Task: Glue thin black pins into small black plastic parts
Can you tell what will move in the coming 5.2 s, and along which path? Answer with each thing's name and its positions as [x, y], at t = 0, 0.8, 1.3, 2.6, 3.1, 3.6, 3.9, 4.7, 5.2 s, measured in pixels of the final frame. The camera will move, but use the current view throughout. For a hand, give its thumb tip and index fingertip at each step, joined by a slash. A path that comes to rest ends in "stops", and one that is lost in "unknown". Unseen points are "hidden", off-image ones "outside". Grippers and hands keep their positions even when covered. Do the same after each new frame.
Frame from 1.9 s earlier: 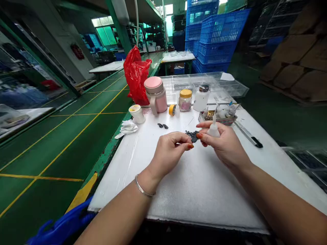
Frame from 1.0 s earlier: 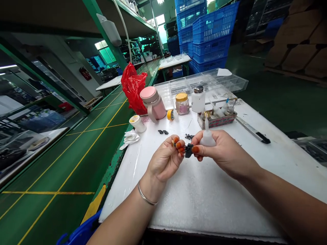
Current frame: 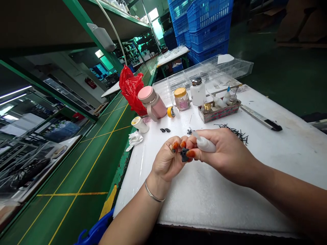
small white glue bottle: [205, 144] [207, 134] [206, 138] [206, 137] [205, 138] [206, 138] [206, 138] [203, 150] [200, 148]
small black plastic part: [185, 155] [188, 144] [187, 145] [186, 147] [186, 147] [187, 147] [187, 148] [189, 159] [188, 162]
left hand: [183, 147]/[177, 150] [180, 139]/[176, 134] [183, 140]/[181, 140] [179, 143]/[179, 141] [181, 144]/[180, 140] [184, 146]/[181, 142] [184, 147]/[180, 143] [185, 162]/[181, 156] [183, 163]/[179, 159]
right hand: [186, 151]/[192, 158] [188, 141]/[192, 144] [191, 142]/[195, 147] [187, 142]/[193, 148] [187, 144]/[193, 149] [188, 144]/[193, 148] [189, 144]/[194, 150] [194, 154]/[192, 161] [190, 157]/[194, 163]

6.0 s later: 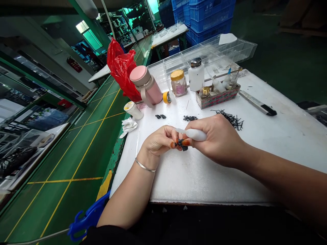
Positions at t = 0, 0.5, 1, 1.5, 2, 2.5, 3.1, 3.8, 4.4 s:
small white glue bottle: [195, 135] [193, 136] [191, 132] [195, 131] [200, 140] [197, 146] [195, 157] [200, 138] [203, 135]
small black plastic part: [182, 146] [182, 147] [182, 145] [178, 143] [178, 144] [177, 146] [175, 154] [178, 142] [180, 137]
left hand: [179, 145]/[176, 143] [179, 148]/[176, 145] [180, 146]/[175, 143] [174, 142]/[172, 141] [174, 143]/[172, 142] [172, 143]/[171, 142] [169, 152]/[171, 150] [171, 138]/[178, 135] [174, 131]/[176, 131]
right hand: [189, 139]/[187, 145] [191, 141]/[187, 148] [185, 141]/[187, 146] [181, 143]/[183, 145] [185, 143]/[183, 146] [184, 145]/[184, 149] [184, 154]/[179, 158] [183, 142]/[183, 145] [185, 137]/[185, 141]

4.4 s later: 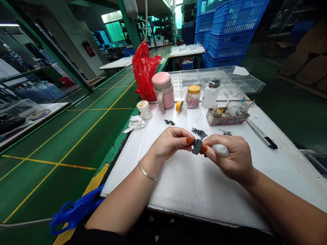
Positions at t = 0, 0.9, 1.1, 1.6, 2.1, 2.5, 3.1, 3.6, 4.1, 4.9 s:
small white glue bottle: [220, 150] [218, 154] [218, 154] [218, 157] [218, 159] [220, 150] [218, 148] [220, 151] [222, 154] [225, 167]
small black plastic part: [197, 146] [196, 149] [197, 148] [196, 150] [197, 151] [199, 143] [198, 137] [199, 137] [200, 139] [198, 150]
left hand: [195, 140]/[193, 140] [192, 146]/[191, 145] [192, 145]/[193, 143] [193, 148]/[201, 142] [193, 147]/[199, 143] [193, 137]/[202, 130] [203, 143]/[197, 128] [201, 143]/[196, 130] [201, 142]/[199, 134] [199, 150]/[200, 126]
right hand: [201, 148]/[201, 152] [199, 150]/[201, 154] [200, 150]/[202, 154] [201, 152]/[203, 158] [199, 155]/[201, 159] [203, 145]/[202, 147] [201, 143]/[201, 146] [201, 145]/[201, 147] [201, 147]/[201, 147] [200, 159]/[203, 158]

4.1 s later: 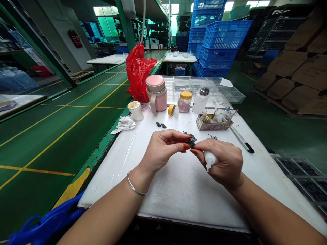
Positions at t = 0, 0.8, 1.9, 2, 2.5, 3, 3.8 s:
small white glue bottle: [211, 159] [214, 171] [210, 152] [211, 152] [209, 153] [209, 152] [210, 160]
small black plastic part: [191, 144] [189, 155] [190, 141] [190, 141] [191, 143] [190, 151] [191, 154]
left hand: [192, 147]/[190, 138] [190, 154]/[192, 131] [190, 143]/[188, 134] [191, 144]/[189, 136] [193, 145]/[186, 133] [189, 143]/[184, 144] [189, 146]/[185, 148]
right hand: [192, 151]/[192, 151] [191, 163]/[194, 162] [195, 148]/[192, 147] [195, 148]/[192, 147] [195, 147]/[193, 148] [194, 150]/[192, 153] [194, 155]/[192, 159]

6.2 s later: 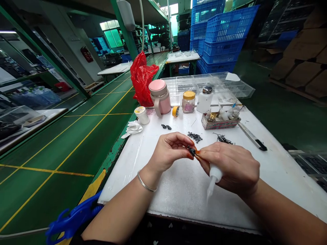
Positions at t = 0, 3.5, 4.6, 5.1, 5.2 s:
small white glue bottle: [215, 174] [231, 127] outside outside outside
small black plastic part: [192, 151] [209, 131] [320, 239] hidden hidden
left hand: [197, 157]/[192, 145] [192, 142]/[189, 140] [196, 142]/[193, 139] [199, 145]/[195, 143] [198, 146]/[195, 143]
right hand: [203, 158]/[198, 163] [210, 128]/[212, 131] outside outside/[324, 244] outside

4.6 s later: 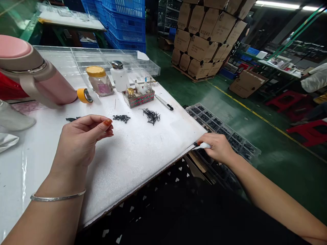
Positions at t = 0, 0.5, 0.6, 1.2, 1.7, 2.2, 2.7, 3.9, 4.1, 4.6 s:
small white glue bottle: [204, 146] [204, 141] [204, 141] [202, 142] [200, 145] [207, 140] [200, 146] [110, 110] [117, 109] [124, 119]
left hand: [113, 123]/[110, 121] [118, 124]/[115, 124] [118, 125]/[115, 124] [118, 127]/[115, 125] [118, 127]/[117, 126] [121, 128]/[118, 127] [121, 128]/[119, 127] [91, 123]/[85, 110] [95, 122]/[89, 113] [90, 121]/[87, 114]
right hand: [207, 144]/[198, 145] [198, 141]/[197, 145] [198, 141]/[198, 145] [202, 142]/[197, 145] [206, 143]/[197, 145] [207, 141]/[199, 142] [207, 145]/[198, 145] [95, 115]/[103, 115] [97, 114]/[103, 117] [103, 122]/[104, 125]

